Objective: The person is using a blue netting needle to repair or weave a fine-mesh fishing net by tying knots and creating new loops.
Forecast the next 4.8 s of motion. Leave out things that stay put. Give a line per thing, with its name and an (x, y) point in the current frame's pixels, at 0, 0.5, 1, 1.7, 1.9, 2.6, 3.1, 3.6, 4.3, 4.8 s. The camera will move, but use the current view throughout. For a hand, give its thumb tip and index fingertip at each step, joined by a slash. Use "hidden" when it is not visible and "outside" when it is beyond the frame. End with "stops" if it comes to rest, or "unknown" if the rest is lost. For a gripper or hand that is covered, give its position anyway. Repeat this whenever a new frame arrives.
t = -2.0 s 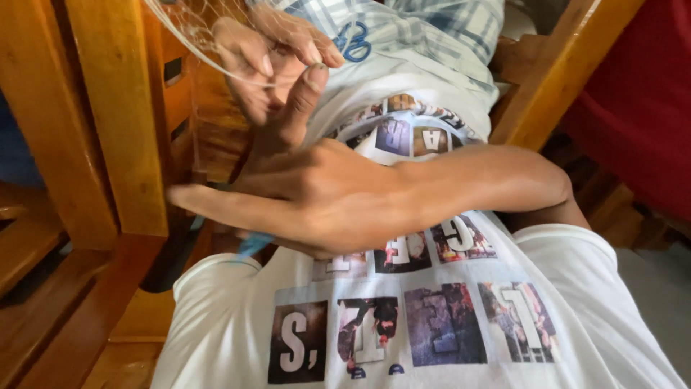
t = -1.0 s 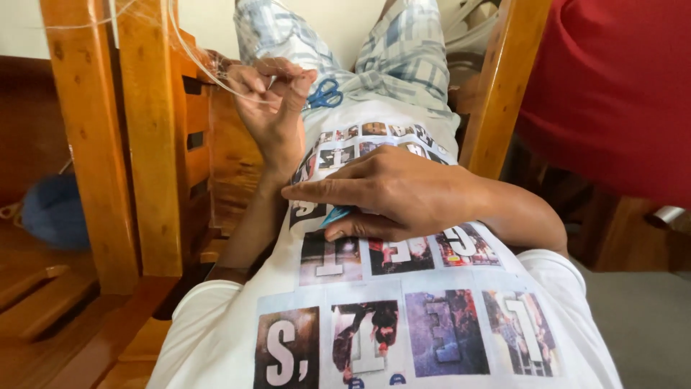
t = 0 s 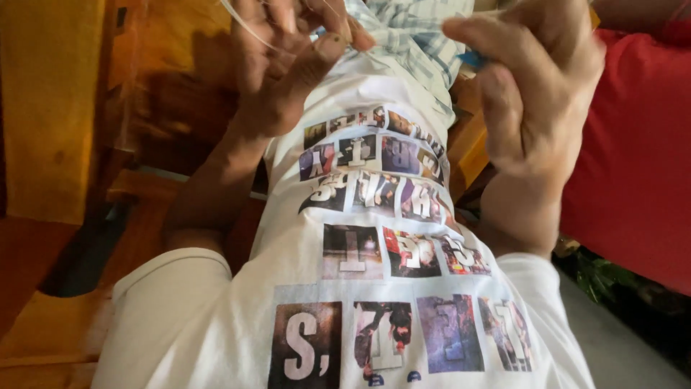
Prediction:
blue netting needle: (471, 58) (370, 45) (329, 123) (263, 248) (295, 264) (382, 34) (370, 57) (376, 72) (368, 58) (322, 117)
fine-mesh fishing net: (254, 24) (272, 18) outside outside (263, 6) (288, 6) (280, 12) (276, 12) outside outside
left hand: (335, 41)/(293, 27) (346, 52)/outside (364, 40)/(333, 38) (369, 67)/(321, 31) (364, 65)/(325, 41) (342, 65)/(341, 65) (323, 65)/(314, 77) (328, 75)/(329, 87) (319, 66)/(327, 83) (309, 52)/(321, 57)
right hand: (487, 70)/(452, 37) (394, 44)/(397, 33) (332, 243)/(333, 251) (259, 197)/(232, 178) (266, 214)/(237, 214) (412, 21)/(428, 45) (395, 53)/(401, 46) (412, 59)/(411, 69) (398, 51)/(392, 32) (272, 184)/(288, 200)

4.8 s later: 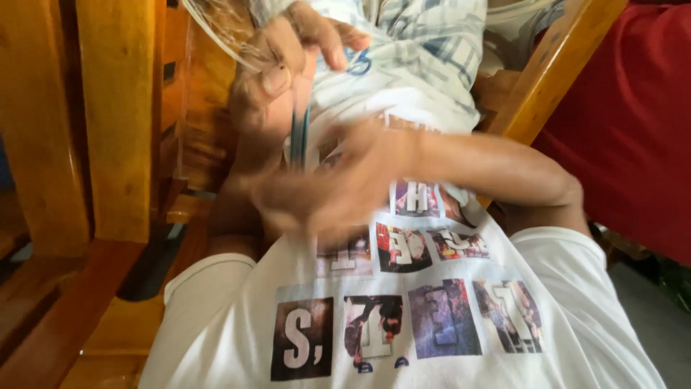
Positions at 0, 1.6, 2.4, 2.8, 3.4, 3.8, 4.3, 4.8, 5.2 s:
blue netting needle: (299, 135) (347, 45) (392, 130) (381, 180) (375, 246) (376, 197) (396, 90) (337, 71) (305, 112)
fine-mesh fishing net: (225, 30) (254, 37) (245, 36) (236, 29) (237, 34) (220, 34) (238, 42) (244, 44) (227, 47)
left hand: (281, 79)/(297, 80) (337, 53)/(312, 70) (301, 58)/(301, 54) (278, 48)/(293, 63) (310, 69)/(302, 92) (260, 66)/(287, 84) (302, 90)/(308, 81) (305, 82)/(310, 84) (321, 107)/(315, 91)
right hand: (261, 201)/(280, 212) (375, 31)/(372, 33) (386, 103)/(384, 92) (369, 162)/(349, 149) (333, 228)/(300, 235) (351, 204)/(320, 177) (416, 82)/(400, 52) (372, 58)/(370, 66) (306, 229)/(316, 232)

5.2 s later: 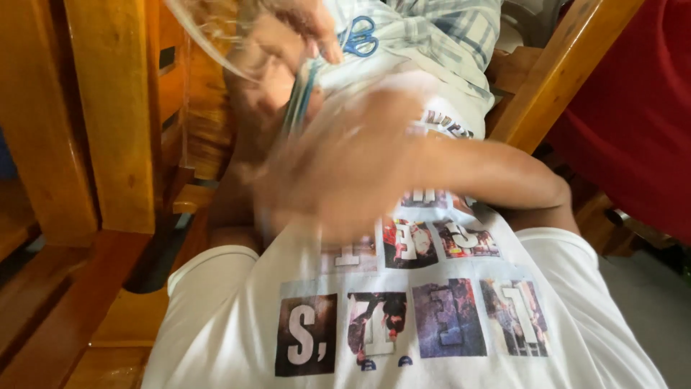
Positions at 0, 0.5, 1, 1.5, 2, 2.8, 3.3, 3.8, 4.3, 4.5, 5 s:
blue netting needle: (301, 99) (385, 48) hidden hidden hidden (288, 277) (316, 156) (343, 40) (341, 39) (326, 38) hidden
fine-mesh fishing net: (214, 30) (224, 37) (222, 41) (237, 39) (230, 38) (222, 25) (222, 25) (257, 17) (242, 10) (242, 5) outside
left hand: (317, 96)/(311, 77) (294, 153)/(286, 72) (317, 157)/(299, 71) (329, 150)/(304, 91) (333, 76)/(296, 73) (323, 43)/(287, 54) (269, 51)/(309, 70) (295, 20)/(323, 60) (278, 20)/(315, 59) (275, 19)/(310, 56) (276, 10)/(309, 53)
right hand: (304, 223)/(314, 225) (389, 34)/(403, 41) (353, 36)/(353, 60) (310, 174)/(371, 141) (381, 177)/(368, 178) (254, 249)/(223, 196) (391, 161)/(384, 112) (361, 34)/(376, 35) (362, 27)/(373, 32) (348, 33)/(350, 27) (324, 219)/(340, 231)

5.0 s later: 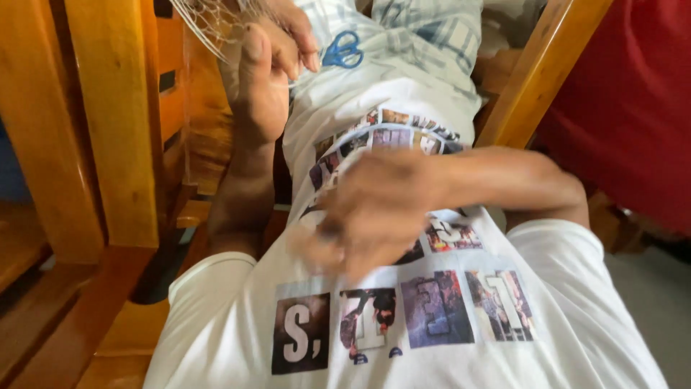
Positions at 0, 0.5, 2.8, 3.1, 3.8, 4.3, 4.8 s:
blue netting needle: hidden hidden (277, 85) (276, 76) (272, 55) (306, 56) (311, 95)
fine-mesh fishing net: (211, 22) (227, 37) (235, 52) (214, 61) (206, 59) (241, 61) (241, 66)
left hand: (259, 38)/(293, 74) (283, 65)/(302, 72) (297, 78)/(295, 79) (285, 82)/(280, 82) (297, 155)/(271, 79) (293, 127)/(281, 80) (306, 172)/(307, 119)
right hand: (315, 222)/(330, 232) (403, 210)/(387, 207) (289, 80)/(265, 60) (282, 308)/(288, 303) (289, 54)/(299, 44) (315, 48)/(325, 59) (316, 77)/(330, 85)

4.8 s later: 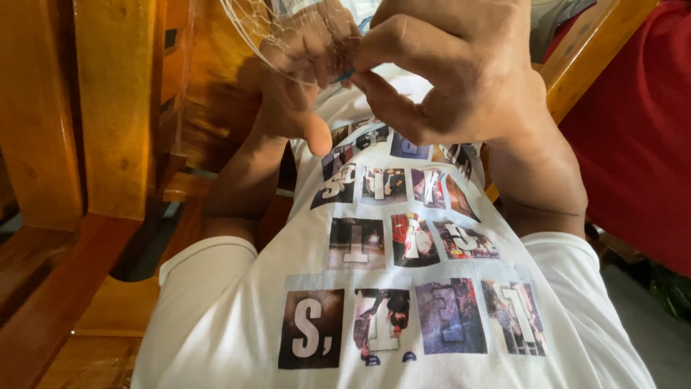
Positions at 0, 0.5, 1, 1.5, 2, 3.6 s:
blue netting needle: (345, 76) (379, 162) (411, 247) (395, 258) (361, 75) (344, 35)
fine-mesh fishing net: (265, 32) (266, 30) (250, 29) (261, 25) (277, 31) (254, 20)
left hand: (320, 158)/(325, 101) (355, 85)/(335, 81) (330, 77)/(315, 74) (337, 88)/(334, 82) (309, 51)/(336, 84) (295, 19)/outside
right hand: (354, 56)/(369, 68) (518, 154)/(512, 143) (387, 233)/(367, 213) (367, 255)/(324, 236) (374, 66)/(399, 64) (364, 27)/(370, 33)

